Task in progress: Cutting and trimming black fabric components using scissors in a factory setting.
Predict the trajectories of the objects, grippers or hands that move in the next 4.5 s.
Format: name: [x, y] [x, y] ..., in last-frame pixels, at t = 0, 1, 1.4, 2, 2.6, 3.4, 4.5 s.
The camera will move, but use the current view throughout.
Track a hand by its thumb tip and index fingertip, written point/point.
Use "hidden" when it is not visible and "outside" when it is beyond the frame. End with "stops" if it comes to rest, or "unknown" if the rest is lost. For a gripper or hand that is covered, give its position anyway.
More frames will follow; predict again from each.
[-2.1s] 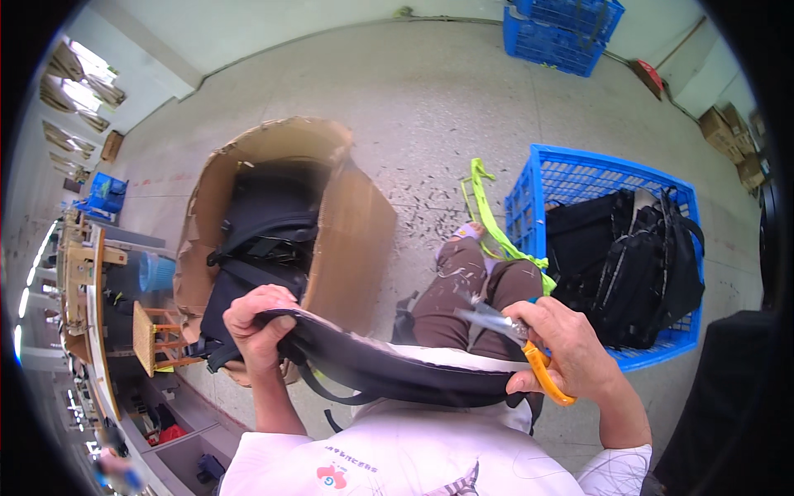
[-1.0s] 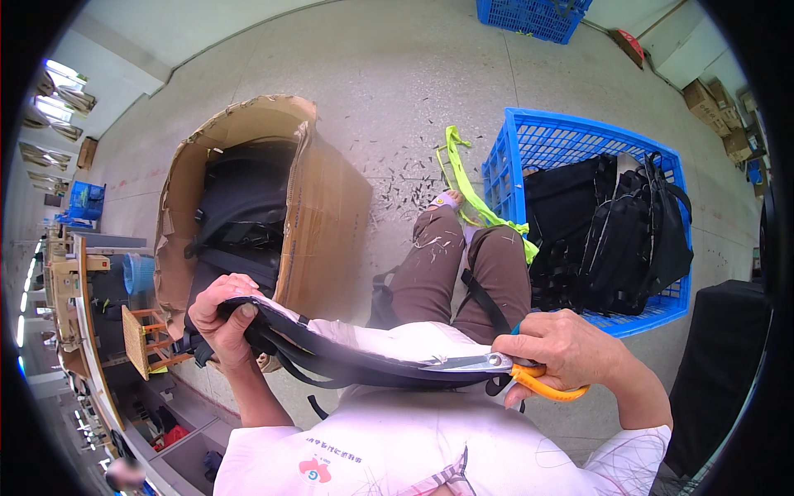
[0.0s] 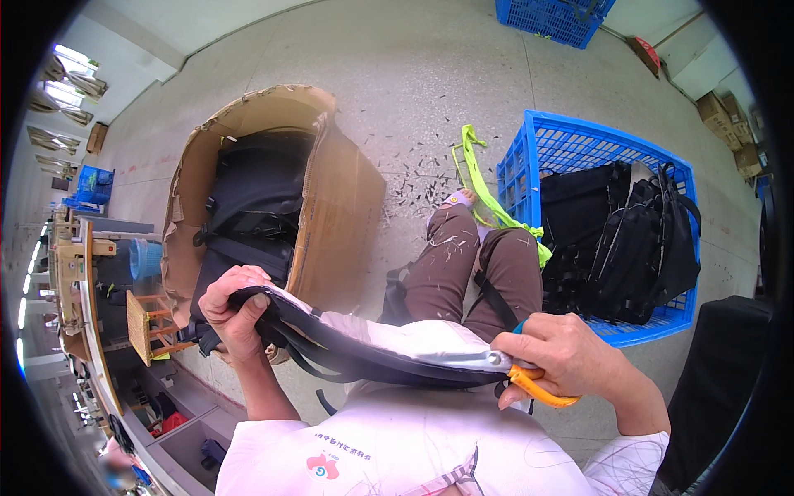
orange-handled scissors: [506, 365] [572, 298] [542, 307] [537, 306] [557, 308] [609, 318] [571, 260]
black backpack panel with straps: [372, 352] [159, 253] [152, 260] [97, 280] [248, 182] stops
left hand: [271, 302]/[254, 285] [72, 272]/[72, 264] [68, 280]/[72, 272] [63, 321]/[57, 313] [262, 340]/[257, 337] [356, 288]/[338, 258] [456, 260]/[449, 217]
right hand: [499, 404]/[501, 349] [551, 304]/[562, 279] [516, 316]/[537, 286] [514, 317]/[537, 285] [537, 313]/[556, 287] [600, 304]/[605, 306] [571, 265]/[579, 251]

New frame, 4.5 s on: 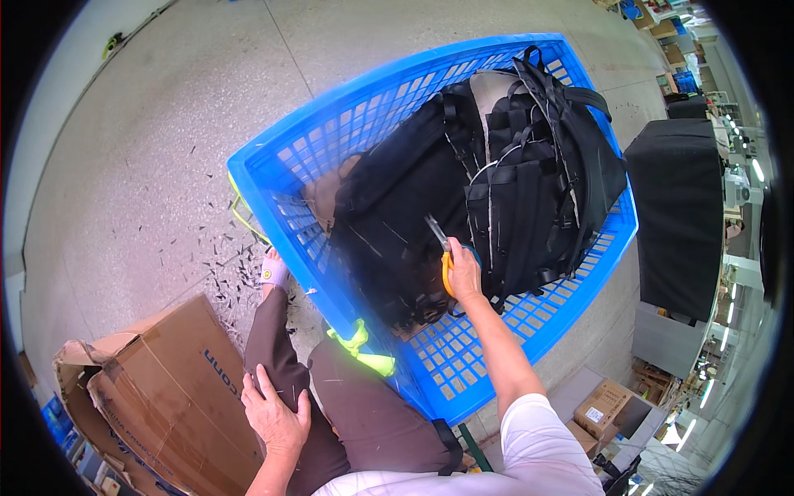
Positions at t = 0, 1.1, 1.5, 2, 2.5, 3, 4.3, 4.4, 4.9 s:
orange-handled scissors: [447, 254] [470, 221] [560, 405] outside outside [508, 473] [507, 487] [509, 492] outside
black backpack panel with straps: [403, 211] [395, 209] [553, 448] outside outside outside [309, 475] [305, 483] outside
left hand: [300, 399]/[255, 369] [306, 399]/[260, 371] [260, 373]/[236, 357] unknown
right hand: [450, 258]/[451, 237] [443, 226]/[459, 207] [490, 438]/[516, 392] unknown

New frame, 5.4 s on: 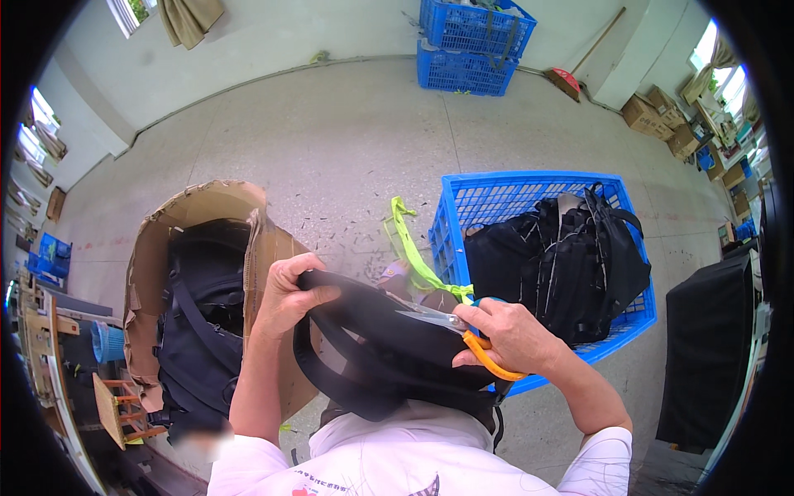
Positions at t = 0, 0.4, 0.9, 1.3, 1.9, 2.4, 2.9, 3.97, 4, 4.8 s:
orange-handled scissors: [465, 330] [461, 327] [447, 320] [439, 317] [426, 294] [427, 295] [430, 297] [434, 294] [434, 293] [469, 237]
black backpack panel with straps: [391, 347] [389, 346] [386, 343] [381, 344] [392, 342] [390, 347] [388, 350] [392, 355] [392, 355] [382, 305]
left hand: [337, 293]/[326, 284] [343, 299]/[330, 289] [340, 303]/[328, 292] [338, 300]/[330, 289] [357, 291]/[354, 278] [368, 296]/[351, 264] [370, 301]/[349, 250] [384, 310]/[352, 230] [384, 309]/[351, 230] [302, 261]/[275, 236]
right hand: [454, 368]/[461, 320] [448, 363]/[459, 319] [436, 357]/[446, 313] [431, 352]/[437, 309] [421, 335]/[422, 279] [422, 334]/[426, 287] [426, 341]/[428, 287] [431, 324]/[431, 285] [432, 324]/[433, 285] [436, 271]/[435, 221]

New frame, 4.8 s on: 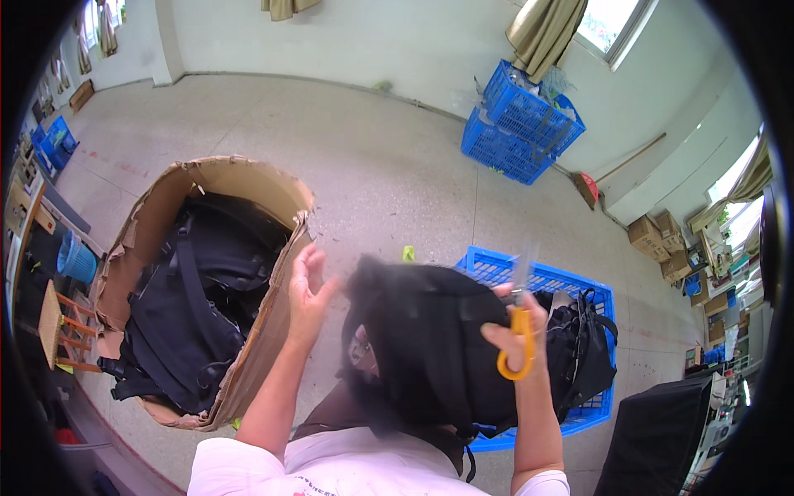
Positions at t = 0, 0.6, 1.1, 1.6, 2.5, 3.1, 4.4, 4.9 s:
orange-handled scissors: [519, 312] [532, 393] [515, 394] [507, 388] [510, 383] [509, 382] [509, 389] [505, 391]
black backpack panel with straps: [428, 347] [402, 360] [411, 391] stops
left hand: [353, 283]/[331, 249] [380, 330]/[381, 310] [398, 364]/[404, 345] [395, 363]/[401, 343] [399, 369]/[403, 351] [395, 377]/[405, 359] [412, 363]/[401, 351] [409, 361]/[392, 348]
right hand: [484, 332]/[496, 293] [498, 404]/[516, 372] [491, 426]/[513, 384] [489, 413]/[509, 380] [493, 405]/[512, 374] [496, 402]/[513, 374] [492, 425]/[510, 379] [488, 412]/[507, 386]

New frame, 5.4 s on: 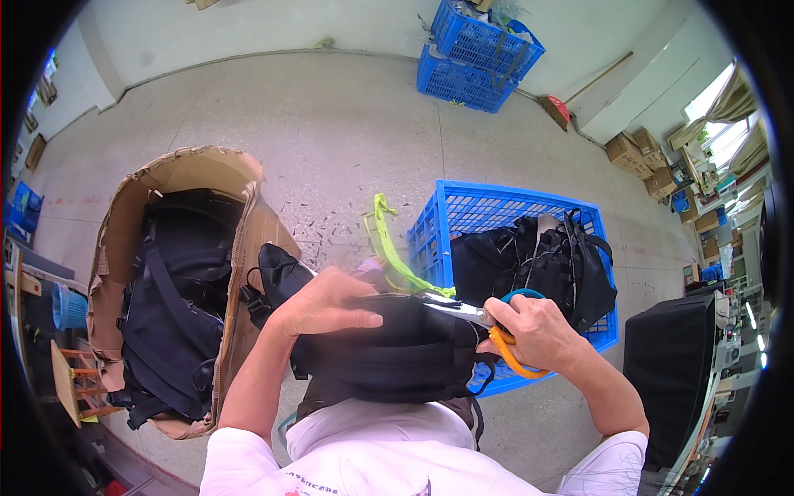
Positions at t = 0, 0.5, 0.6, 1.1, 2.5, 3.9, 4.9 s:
orange-handled scissors: [490, 322] [488, 322] [489, 324] [486, 326] [486, 315] [472, 303] [451, 296]
black backpack panel with straps: [385, 350] [385, 352] [386, 352] [385, 349] [382, 344] [364, 341] [356, 339]
left hand: [381, 323]/[362, 312] [376, 332]/[366, 316] [377, 333]/[368, 317] [379, 332]/[370, 313] [295, 303]/[289, 291] [289, 309]/[287, 292] [287, 309]/[289, 295]
right hand: [477, 350]/[492, 317] [475, 354]/[487, 315] [478, 357]/[489, 318] [474, 355]/[484, 319] [477, 351]/[490, 309] [465, 331]/[476, 299] [450, 327]/[451, 291]

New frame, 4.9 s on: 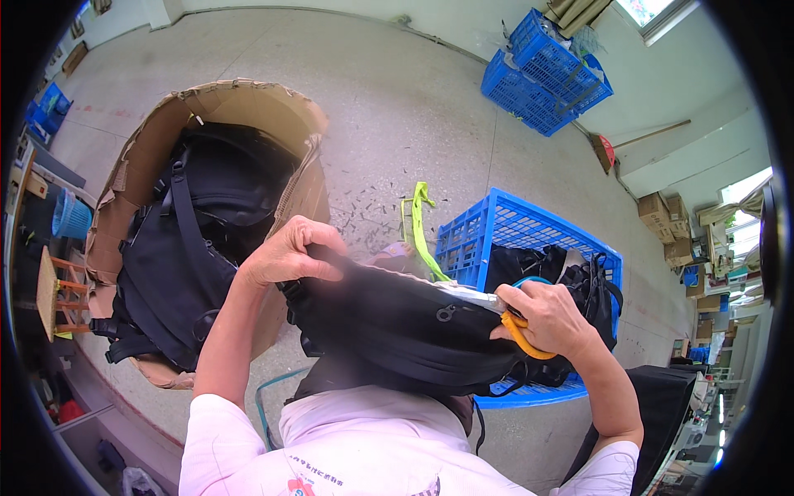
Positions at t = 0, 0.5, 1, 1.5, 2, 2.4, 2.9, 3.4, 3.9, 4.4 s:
orange-handled scissors: [502, 308] [486, 300] [470, 296] [476, 283] [486, 263] [491, 284] [501, 276] [445, 319] [428, 317] [602, 275]
black backpack panel with straps: [403, 329] [401, 330] [397, 333] [397, 332] [414, 320] [413, 316] [398, 314] [408, 368] [400, 362] [107, 208]
left hand: [336, 279]/[342, 265] [339, 283]/[344, 268] [342, 286]/[346, 270] [346, 289]/[347, 271] [345, 268]/[354, 244] [352, 263]/[355, 243] [328, 274]/[331, 249] [343, 318]/[342, 298] [321, 316]/[328, 295] [56, 195]/[73, 186]
right hand: [493, 337]/[504, 303] [477, 331]/[489, 295] [462, 331]/[472, 290] [462, 320]/[466, 274] [472, 297]/[465, 272] [473, 321]/[481, 272] [482, 307]/[488, 269] [438, 377]/[428, 302] [417, 357]/[419, 300] [580, 277]/[589, 254]

